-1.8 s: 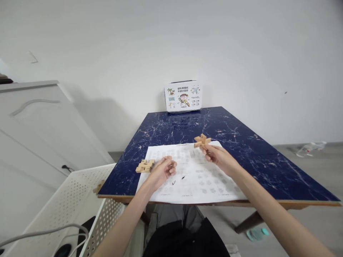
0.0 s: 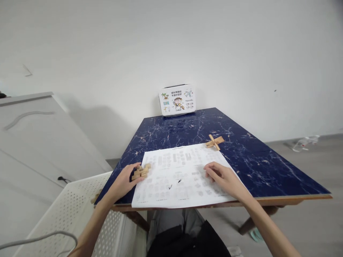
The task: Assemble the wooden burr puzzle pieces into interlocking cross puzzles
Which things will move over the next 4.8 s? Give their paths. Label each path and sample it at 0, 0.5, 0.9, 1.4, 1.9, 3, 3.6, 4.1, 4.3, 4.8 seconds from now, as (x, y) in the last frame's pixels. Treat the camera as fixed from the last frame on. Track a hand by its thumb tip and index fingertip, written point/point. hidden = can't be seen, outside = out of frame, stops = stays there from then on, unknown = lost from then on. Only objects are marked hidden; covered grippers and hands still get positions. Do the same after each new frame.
pale notched wooden block: (140, 175) (186, 175) (192, 176) (192, 176) (189, 175) (180, 172) stops
pale notched wooden block: (144, 168) (191, 178) (197, 179) (203, 179) (202, 177) (204, 173) (202, 176) (201, 177) (202, 175) (201, 174)
pale notched wooden block: (141, 171) (189, 176) (195, 177) (199, 176) (195, 179) stops
left hand: (143, 177)/(140, 164) (194, 183)/(187, 168) (204, 189)/(191, 169) (199, 197)/(195, 163) (193, 188)/(190, 163) (186, 183)/(179, 163) stops
right hand: (206, 169)/(206, 174) (206, 169)/(206, 173) (207, 168)/(206, 172) (200, 192)/(198, 169) (202, 186)/(199, 167) (202, 180)/(201, 164) (198, 189)/(196, 167) (195, 188)/(192, 170) (198, 188)/(196, 165) (202, 182)/(196, 165)

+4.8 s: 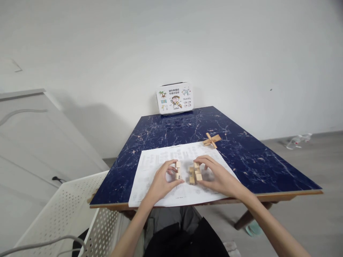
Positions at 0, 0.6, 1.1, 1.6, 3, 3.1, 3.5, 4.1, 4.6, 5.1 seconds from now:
pale notched wooden block: (178, 170) (168, 162) (169, 160) (177, 164) (178, 163) (177, 163) (177, 159) (180, 158) (169, 161) (171, 167)
pale notched wooden block: (198, 172) (180, 163) (175, 164) (179, 154) (176, 168) (176, 168) (175, 163) (175, 159) (164, 159) (167, 164)
left hand: (184, 181)/(178, 162) (174, 168)/(165, 155) (173, 170)/(167, 155) (181, 177)/(175, 152) (181, 176)/(174, 153) (181, 177)/(173, 153) (175, 166)/(174, 153) (177, 163)/(181, 160) (167, 161)/(170, 164) (168, 166)/(167, 164)
right hand: (199, 180)/(193, 163) (178, 172)/(177, 161) (172, 169)/(171, 169) (183, 159)/(183, 161) (186, 171)/(181, 167) (185, 173)/(181, 168) (181, 173)/(181, 171) (180, 169)/(179, 169) (196, 165)/(195, 164) (189, 183)/(187, 170)

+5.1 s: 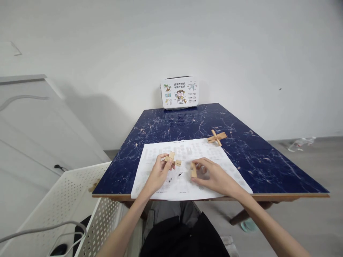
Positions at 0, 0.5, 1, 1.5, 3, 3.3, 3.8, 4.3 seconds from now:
pale notched wooden block: (174, 161) (182, 161) (185, 164) (186, 166) (222, 148) (226, 149) stops
pale notched wooden block: (171, 158) (180, 160) (183, 161) (184, 164) (222, 148) (226, 149) stops
pale notched wooden block: (193, 171) (186, 166) (187, 167) (188, 168) (223, 148) (227, 149) stops
left hand: (172, 160)/(170, 158) (180, 162)/(182, 153) (182, 161)/(186, 152) (189, 177)/(190, 155) (154, 169)/(153, 160) (148, 168)/(148, 161) (145, 166)/(144, 163) (144, 166)/(144, 164)
right hand: (193, 178)/(191, 164) (191, 164)/(184, 165) (190, 166)/(184, 161) (189, 167)/(184, 171) (227, 147)/(230, 158) (234, 147)/(238, 156) (210, 167)/(215, 177) (212, 167)/(216, 177)

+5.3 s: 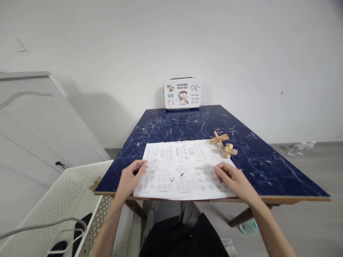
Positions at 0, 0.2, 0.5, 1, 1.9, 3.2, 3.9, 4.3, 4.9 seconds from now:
flat notched wooden slat: (220, 138) (220, 138) (220, 138) (220, 138) (220, 138) (220, 138) (216, 139) (201, 149) (196, 170)
flat slotted wooden slat: (219, 139) (219, 139) (219, 139) (219, 139) (219, 139) (219, 139) (216, 139) (201, 147) (194, 169)
flat notched wooden slat: (219, 140) (219, 140) (219, 140) (219, 140) (219, 140) (219, 140) (216, 139) (202, 148) (196, 169)
left hand: (146, 165)/(147, 164) (146, 165)/(147, 164) (146, 165)/(147, 164) (146, 166)/(147, 164) (146, 165)/(147, 164) (146, 166)/(147, 165) (146, 166)/(146, 164) (164, 166)/(162, 157) (202, 186)/(197, 157)
right hand: (215, 168)/(219, 178) (215, 168)/(219, 178) (215, 168)/(219, 178) (215, 168)/(219, 178) (215, 168)/(219, 178) (217, 162)/(221, 171) (221, 136)/(222, 137) (211, 148)/(209, 148) (206, 169)/(201, 169)

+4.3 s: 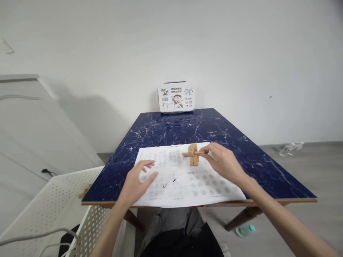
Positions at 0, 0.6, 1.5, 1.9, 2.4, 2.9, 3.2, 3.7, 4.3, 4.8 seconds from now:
flat notched wooden slat: (193, 155) (189, 177) (190, 178) (189, 178) (176, 168) (151, 166) (152, 166) (155, 164) stops
flat slotted wooden slat: (193, 153) (187, 175) (188, 176) (187, 176) (186, 176) (191, 174) (192, 174) (196, 175) (185, 180) (151, 176)
flat notched wooden slat: (195, 153) (189, 175) (188, 176) (188, 177) (189, 176) (187, 174) (188, 173) (198, 175) (192, 178) (200, 167)
left hand: (156, 173)/(155, 164) (194, 194)/(190, 163) (193, 193)/(189, 164) (193, 193)/(189, 164) (182, 180)/(173, 154) (156, 171)/(145, 157) (169, 174)/(168, 158) (193, 187)/(202, 162) (180, 191)/(188, 166) (151, 187)/(152, 162)
right hand: (203, 153)/(201, 154) (198, 176)/(194, 175) (196, 176)/(192, 176) (196, 179)/(192, 177) (194, 177)/(192, 178) (197, 177)/(194, 176) (197, 177)/(195, 177) (200, 175)/(196, 174) (201, 177)/(200, 181) (207, 168)/(208, 173)

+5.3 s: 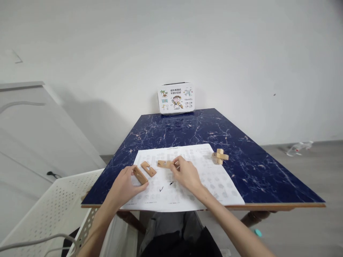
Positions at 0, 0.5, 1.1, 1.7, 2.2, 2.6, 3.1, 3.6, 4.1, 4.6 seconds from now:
flat notched wooden slat: (148, 168) (148, 169) (150, 165) (143, 161) (139, 160) stops
flat slotted wooden slat: (140, 176) (142, 173) (141, 169) (140, 165) (136, 164) stops
flat notched wooden slat: (167, 164) (153, 165) (153, 162) (145, 157) stops
pale notched wooden block: (220, 156) (220, 156) (220, 156) (220, 156) (216, 156) (183, 178) (180, 181) (178, 182) (179, 187) (179, 176)
pale notched wooden block: (220, 156) (220, 156) (220, 156) (220, 156) (216, 156) (183, 178) (180, 181) (178, 182) (179, 184) (179, 173)
pale notched wooden block: (221, 156) (221, 156) (221, 156) (221, 156) (217, 157) (184, 178) (182, 181) (180, 182) (181, 182) (181, 173)
left hand: (146, 182)/(140, 168) (151, 178)/(142, 163) (156, 166)/(153, 156) (149, 164)/(143, 150) (162, 181)/(164, 167) (183, 194)/(179, 165) (188, 195)/(184, 171) (185, 194)/(183, 171) (178, 184)/(184, 170) unknown
right hand: (174, 166)/(173, 165) (159, 167)/(159, 168) (178, 181)/(174, 180) (208, 169)/(207, 169) (219, 158)/(222, 160) (191, 179)/(189, 179) (187, 183)/(185, 183) (189, 185)/(184, 182) (186, 185)/(182, 183) (185, 178)/(178, 165)

